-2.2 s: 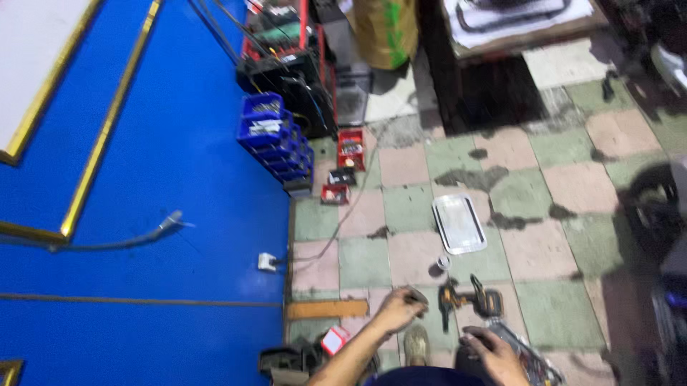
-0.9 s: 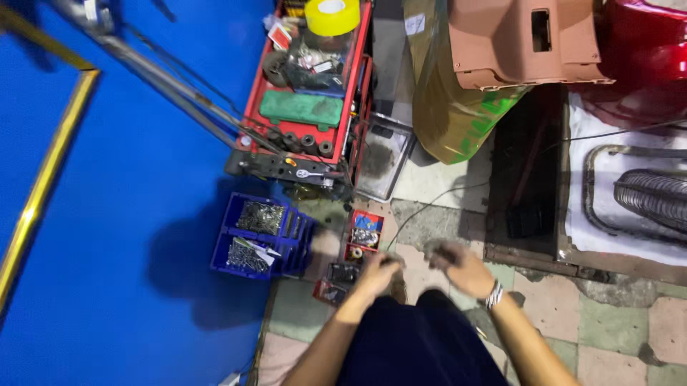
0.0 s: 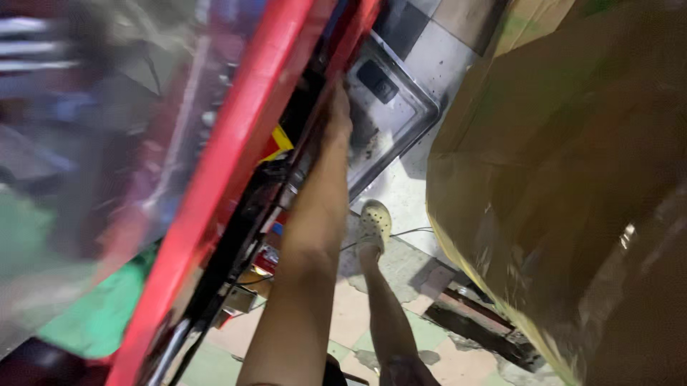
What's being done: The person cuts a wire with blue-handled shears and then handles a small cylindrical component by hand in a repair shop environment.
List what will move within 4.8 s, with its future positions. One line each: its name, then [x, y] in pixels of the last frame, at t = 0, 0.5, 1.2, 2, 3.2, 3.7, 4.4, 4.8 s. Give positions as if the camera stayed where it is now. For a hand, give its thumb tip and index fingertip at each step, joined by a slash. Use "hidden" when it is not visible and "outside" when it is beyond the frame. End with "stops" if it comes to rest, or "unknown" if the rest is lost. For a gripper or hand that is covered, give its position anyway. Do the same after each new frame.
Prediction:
dark red oil can: hidden [375, 71] [402, 223] [267, 379] outside outside outside outside
left hand: [344, 71]/[338, 72] [370, 93]/[356, 95] [367, 278]/[365, 274] outside outside outside outside outside
right hand: [387, 302]/[390, 289] [411, 310]/[410, 300] [397, 324]/[408, 305] outside outside outside outside outside

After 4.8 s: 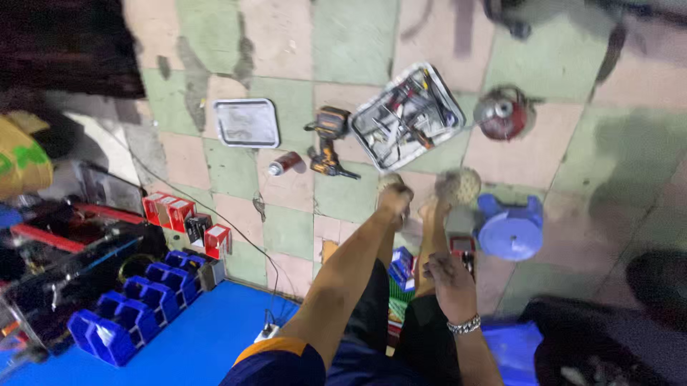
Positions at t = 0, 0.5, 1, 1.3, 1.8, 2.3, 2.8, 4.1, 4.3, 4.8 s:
left hand: [409, 194]/[410, 195] [350, 230]/[354, 230] [271, 312]/[270, 304] [200, 349]/[203, 340] [196, 352]/[200, 347] [97, 320]/[101, 317] [37, 293]/[45, 289] outside outside outside
right hand: [433, 262]/[431, 257] [408, 228]/[409, 221] [317, 242]/[321, 225] [239, 318]/[241, 306] [201, 323]/[200, 313] [114, 291]/[122, 283] [33, 263]/[40, 260] outside outside outside

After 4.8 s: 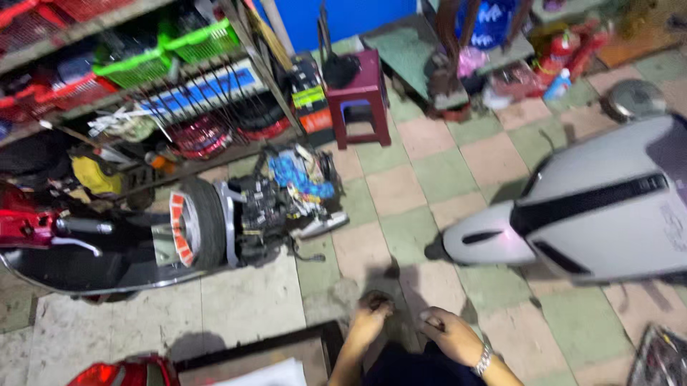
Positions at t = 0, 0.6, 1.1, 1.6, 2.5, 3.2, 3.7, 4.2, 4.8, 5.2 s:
left hand: [389, 305]/[389, 300] [369, 212]/[371, 212] [359, 139]/[360, 141] [401, 110]/[401, 109] [465, 213]/[464, 212] outside outside outside outside outside
right hand: [423, 333]/[425, 328] [383, 205]/[385, 202] [368, 129]/[373, 134] [391, 118]/[394, 122] [469, 239]/[469, 243] outside outside outside outside outside

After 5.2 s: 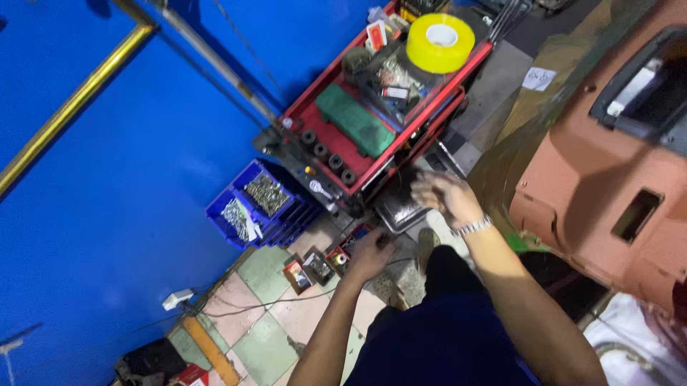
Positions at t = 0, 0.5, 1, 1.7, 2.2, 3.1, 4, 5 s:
yellow tape roll: [440, 42] [435, 40] [438, 145] [429, 70] [457, 56] hidden hidden hidden
blue-handled scissors: hidden hidden hidden hidden [410, 183] outside outside outside
left hand: [395, 244]/[390, 233] [420, 206]/[416, 204] [388, 95]/[382, 93] [384, 73]/[377, 75] [379, 178]/[375, 185] outside outside outside
right hand: [434, 180]/[424, 176] [443, 36]/[424, 49] [470, 144]/[464, 150] [445, 82]/[438, 90] [429, 153]/[420, 168] outside outside outside

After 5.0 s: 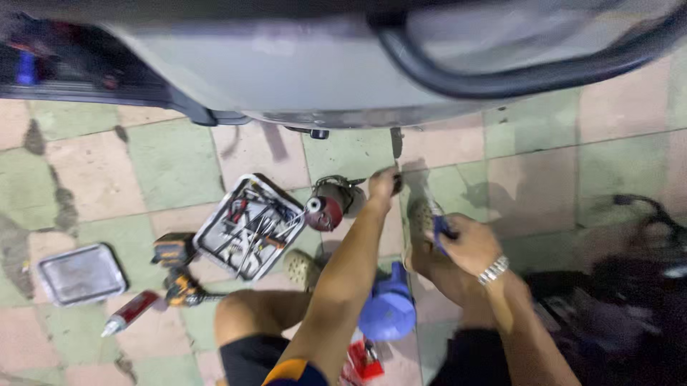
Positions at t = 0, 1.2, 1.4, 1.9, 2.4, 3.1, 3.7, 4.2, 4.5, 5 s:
blue-handled scissors: [438, 223] [397, 237] [388, 241] [382, 236] [381, 232] [375, 228] [376, 233] [376, 227] [375, 225] [372, 223]
left hand: [395, 167]/[397, 168] [383, 230]/[379, 208] [377, 247]/[373, 223] [373, 248]/[372, 220] [369, 246]/[370, 211] [366, 241]/[368, 213] [366, 218]/[371, 208] [370, 229]/[369, 212] [366, 229]/[365, 212] [364, 227]/[364, 211]
right hand: [428, 233]/[445, 226] [386, 247]/[404, 226] [382, 254]/[394, 234] [377, 247]/[385, 227] [377, 247]/[386, 233] [365, 237]/[376, 224] [364, 239]/[372, 235] [370, 243]/[383, 222] [370, 240]/[382, 222] [365, 237]/[376, 222]

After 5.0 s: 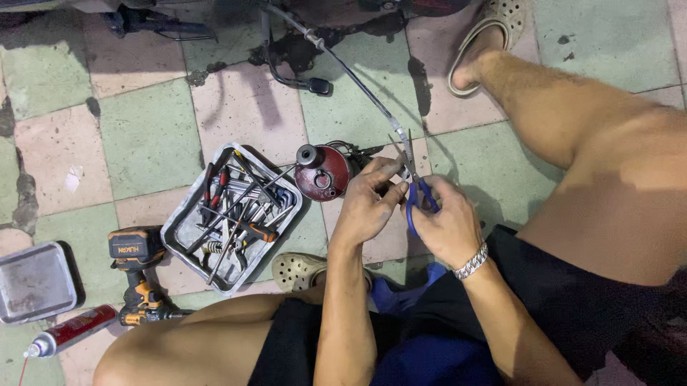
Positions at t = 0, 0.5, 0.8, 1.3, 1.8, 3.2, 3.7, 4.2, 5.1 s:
scooter brake cable: [363, 88] [361, 85] [365, 88] [363, 85] [362, 87] [358, 98] [360, 101] stops
left hand: [405, 188]/[405, 164] [403, 185]/[405, 159] [401, 188]/[405, 163] [400, 187]/[405, 159] [396, 191]/[401, 163] [397, 170]/[394, 159] [397, 189]/[397, 177] [396, 192]/[396, 180] [394, 196]/[397, 182]
right hand: [406, 205]/[422, 184] [405, 202]/[420, 188] [404, 205]/[414, 190] [406, 203]/[414, 187] [399, 200]/[410, 185] [406, 204]/[413, 191] stops

